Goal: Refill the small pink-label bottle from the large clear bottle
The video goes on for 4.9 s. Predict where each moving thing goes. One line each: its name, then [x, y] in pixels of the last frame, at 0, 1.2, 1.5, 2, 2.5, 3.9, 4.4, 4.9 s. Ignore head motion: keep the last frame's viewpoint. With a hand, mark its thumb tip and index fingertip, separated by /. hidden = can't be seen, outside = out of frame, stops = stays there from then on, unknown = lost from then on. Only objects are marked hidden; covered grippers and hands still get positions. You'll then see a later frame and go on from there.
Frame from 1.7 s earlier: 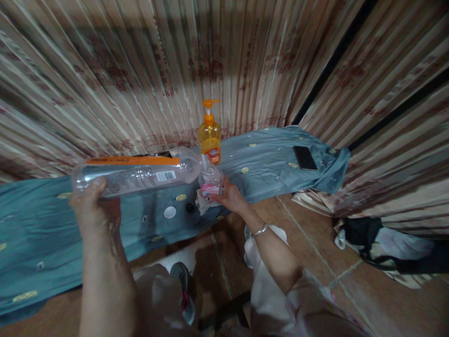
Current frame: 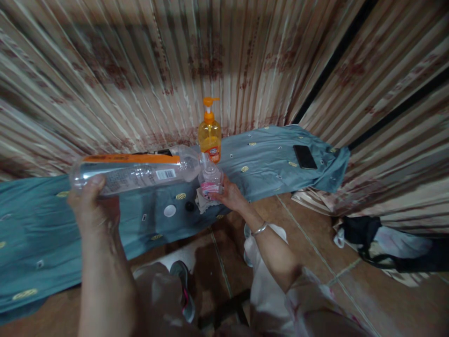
left hand: [109, 179]/[92, 169] [110, 178]/[95, 171] [108, 178]/[98, 177] [108, 177]/[98, 176] [108, 178]/[94, 173] [108, 178]/[88, 167] [109, 179]/[79, 162] [108, 178]/[84, 167]

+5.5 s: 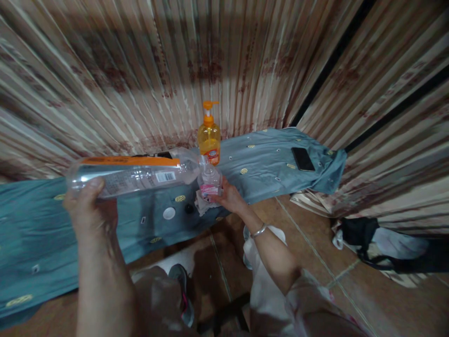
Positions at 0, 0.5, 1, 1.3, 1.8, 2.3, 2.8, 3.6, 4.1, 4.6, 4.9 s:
left hand: [108, 182]/[94, 175] [111, 182]/[97, 176] [107, 183]/[86, 172] stops

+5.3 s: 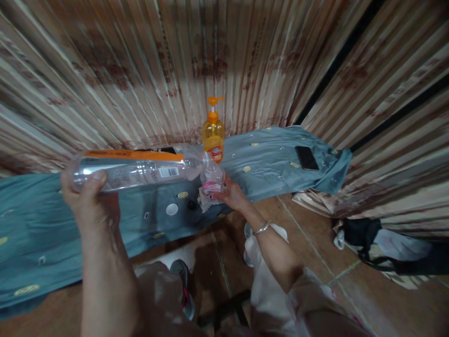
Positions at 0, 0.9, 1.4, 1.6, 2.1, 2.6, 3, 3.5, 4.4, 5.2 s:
left hand: [110, 177]/[97, 172] [109, 176]/[92, 169] [109, 177]/[90, 169] [110, 178]/[92, 171] [110, 175]/[95, 165] [110, 176]/[88, 167] [108, 178]/[88, 167] [109, 177]/[88, 167] [108, 176]/[90, 163] [108, 177]/[88, 167]

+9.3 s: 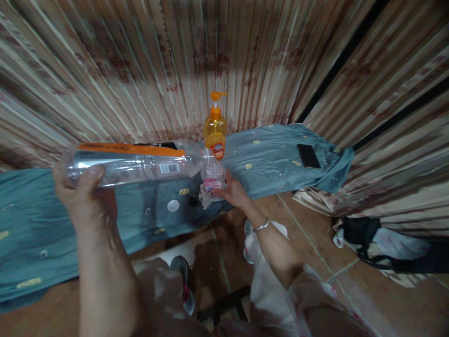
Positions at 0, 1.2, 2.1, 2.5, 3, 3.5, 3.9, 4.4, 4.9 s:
left hand: [106, 172]/[89, 160] [108, 171]/[83, 161] [107, 173]/[78, 155] [107, 172]/[81, 157] [107, 172]/[80, 156] [108, 172]/[84, 159] [106, 172]/[83, 159] [108, 173]/[82, 160] [107, 173]/[80, 154]

